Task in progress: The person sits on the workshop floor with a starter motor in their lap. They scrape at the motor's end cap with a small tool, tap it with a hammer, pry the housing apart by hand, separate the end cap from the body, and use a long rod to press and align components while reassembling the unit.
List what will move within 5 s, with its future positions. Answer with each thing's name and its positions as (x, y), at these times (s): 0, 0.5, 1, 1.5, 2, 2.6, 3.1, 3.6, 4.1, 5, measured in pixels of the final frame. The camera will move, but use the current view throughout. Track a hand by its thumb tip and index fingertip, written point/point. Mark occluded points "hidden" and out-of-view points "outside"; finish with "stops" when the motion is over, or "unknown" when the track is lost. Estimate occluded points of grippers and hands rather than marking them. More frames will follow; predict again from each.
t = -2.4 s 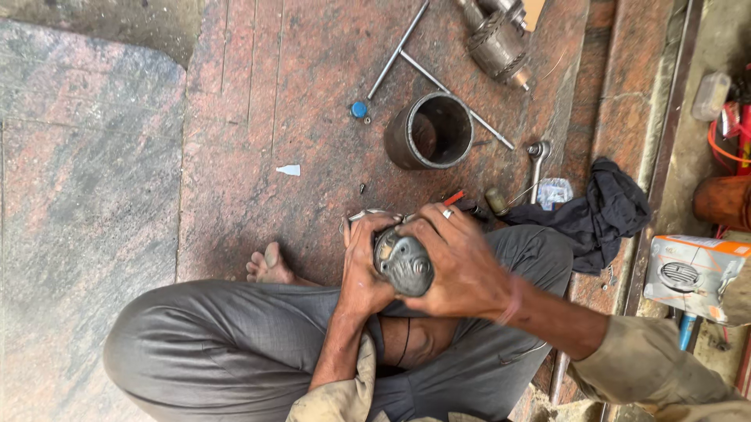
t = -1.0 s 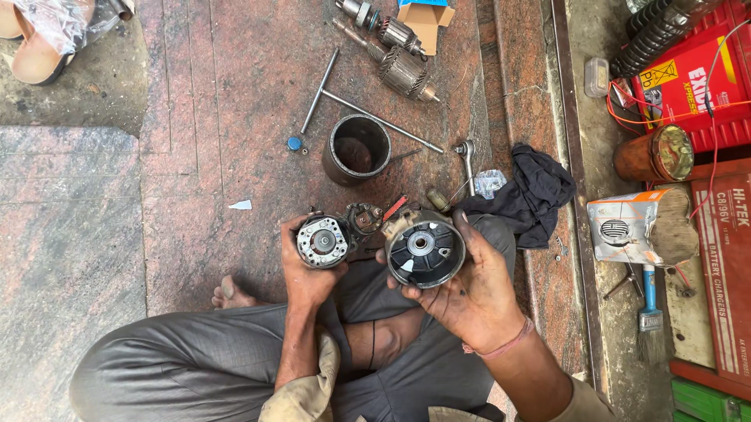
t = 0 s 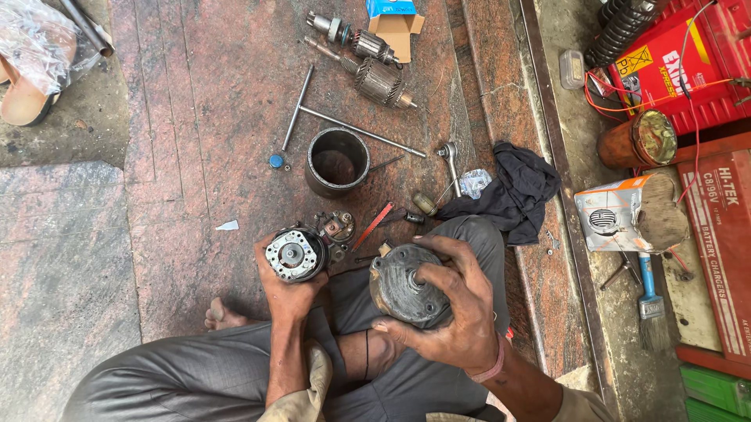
round grey metal end cap: (411, 285) (414, 287) (393, 287) (380, 244) (319, 273) (321, 272) stops
starter motor body: (303, 252) (302, 252) (297, 252) (299, 258) (305, 263) hidden hidden (314, 254) stops
left hand: (327, 268)/(282, 233) (327, 269)/(282, 234) (325, 268)/(275, 232) (328, 272)/(280, 236) (345, 273)/(308, 244) stops
right hand: (375, 332)/(415, 271) (378, 326)/(416, 269) (376, 308)/(394, 264) (361, 281)/(384, 218) (330, 309)/(298, 245) (343, 299)/(300, 259) (343, 298)/(297, 256) (339, 309)/(302, 240) (338, 310)/(306, 252) (339, 298)/(304, 256)

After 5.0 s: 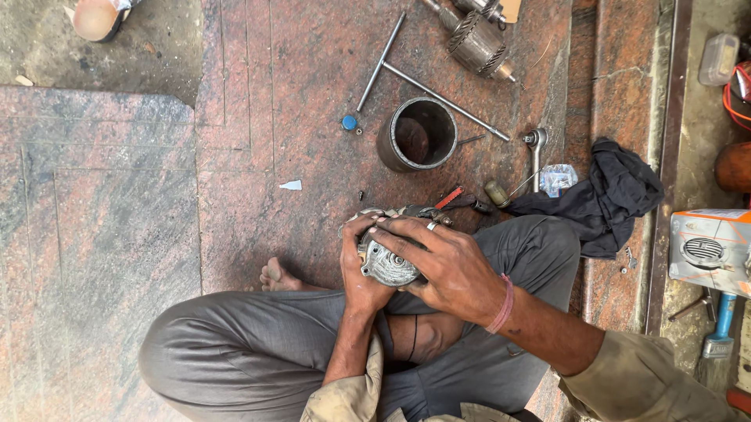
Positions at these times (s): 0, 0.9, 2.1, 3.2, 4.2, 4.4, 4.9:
round grey metal end cap: (392, 258) (398, 260) (420, 227) (485, 241) (491, 238) stops
starter motor body: (381, 226) (382, 231) (381, 226) (390, 219) (349, 189) (350, 188) (378, 185)
left hand: (410, 253)/(373, 220) (420, 260)/(381, 227) (431, 241)/(395, 204) (403, 242)/(369, 199) (372, 218)/(333, 173) (371, 219)/(336, 172) (386, 218)/(362, 165)
right hand: (403, 281)/(375, 233) (409, 303)/(394, 234) (432, 273)/(416, 193) (547, 215)/(457, 213) (541, 215)/(473, 210) (538, 218)/(473, 212) (539, 232)/(481, 218)

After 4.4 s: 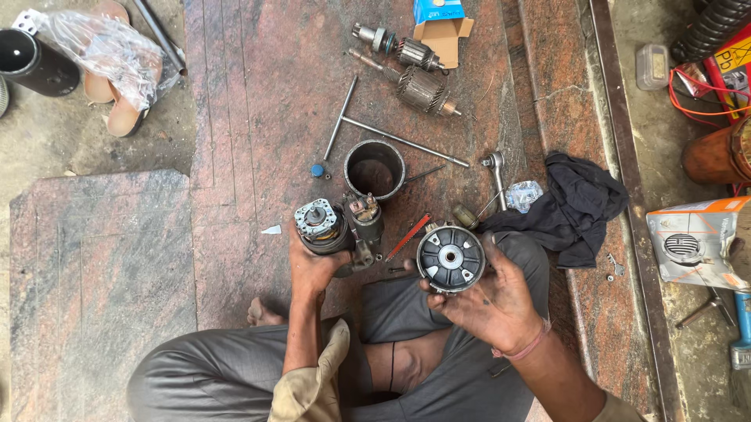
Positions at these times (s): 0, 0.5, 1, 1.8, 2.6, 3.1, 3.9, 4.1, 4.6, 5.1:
round grey metal end cap: (449, 258) (454, 263) (447, 274) (439, 313) (328, 299) (284, 233) (306, 226) stops
starter motor body: (329, 229) (353, 223) (361, 227) (365, 240) stops
steel T-handle wrench: (392, 136) (392, 136) (392, 136) (392, 136) (392, 136) (392, 136) (410, 122) (446, 113) (342, 246) (339, 248)
dark cloth rag: (571, 207) (571, 207) (571, 207) (571, 207) (585, 190) (529, 198) (546, 188) stops
left hand: (352, 254)/(317, 216) (366, 252)/(340, 207) (379, 256)/(343, 207) (396, 351)/(366, 263) (334, 325)/(308, 274) (310, 248)/(272, 213) (306, 253)/(294, 200) (320, 254)/(293, 200) (326, 247)/(294, 203) (325, 246)/(295, 203)
right hand: (489, 233)/(432, 235) (495, 246)/(442, 240) (492, 255)/(435, 250) (409, 354)/(464, 289) (515, 226)/(551, 197) (511, 183)/(542, 149) (430, 132)/(441, 129) (472, 178)/(476, 193) (381, 301)/(368, 268) (374, 295)/(359, 263)

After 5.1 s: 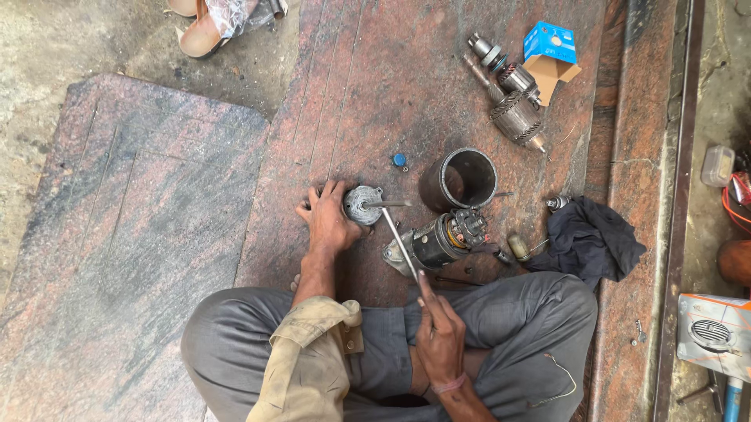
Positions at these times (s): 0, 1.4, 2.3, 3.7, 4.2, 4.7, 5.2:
left hand: (372, 231)/(356, 180) (368, 229)/(353, 178) (368, 227)/(351, 177) (367, 227)/(351, 177) (377, 228)/(343, 174) stops

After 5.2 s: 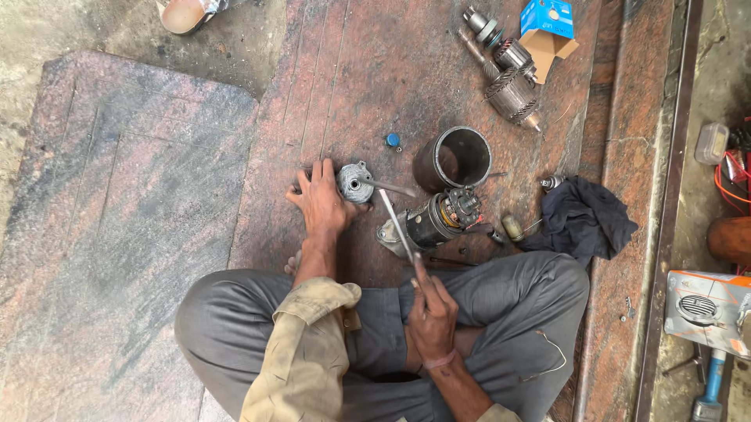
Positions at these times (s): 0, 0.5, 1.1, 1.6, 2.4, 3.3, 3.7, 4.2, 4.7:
steel T-handle wrench: (395, 223) (399, 219) (395, 220) (394, 219) (382, 221) stops
right hand: (419, 282)/(417, 250) (420, 281)/(418, 249) (419, 282)/(416, 249) (414, 278)/(415, 251) (411, 282)/(408, 251) (410, 275)/(405, 244) stops

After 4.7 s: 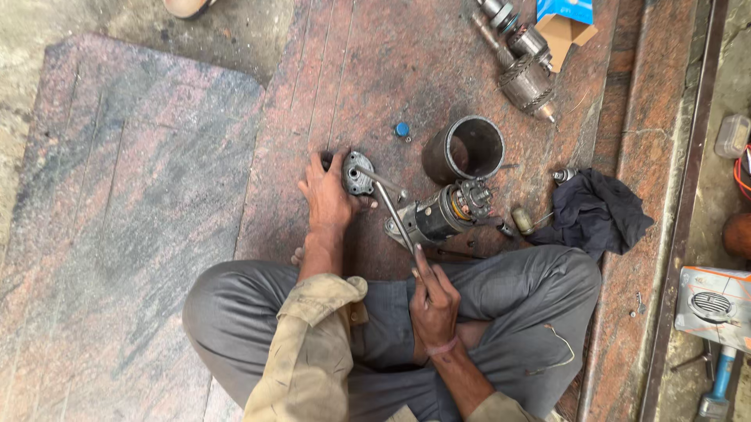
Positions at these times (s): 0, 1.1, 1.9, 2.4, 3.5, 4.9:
round grey metal end cap: (357, 173) (354, 172) (426, 240) (496, 267) (524, 236) (436, 253)
starter motor body: (441, 213) (441, 213) (441, 213) (441, 213) (425, 237) (432, 225)
steel T-handle wrench: (394, 215) (498, 206) (574, 154) stops
left hand: (377, 204)/(348, 139) (368, 198)/(346, 140) (426, 277)/(401, 186) (442, 287)/(421, 189) (420, 269)/(415, 215) (427, 270)/(415, 214)
right hand: (419, 267)/(414, 234) (498, 273)/(509, 246) (529, 214)/(551, 182) (471, 291)/(498, 240) (497, 253)/(540, 211) (453, 277)/(422, 225)

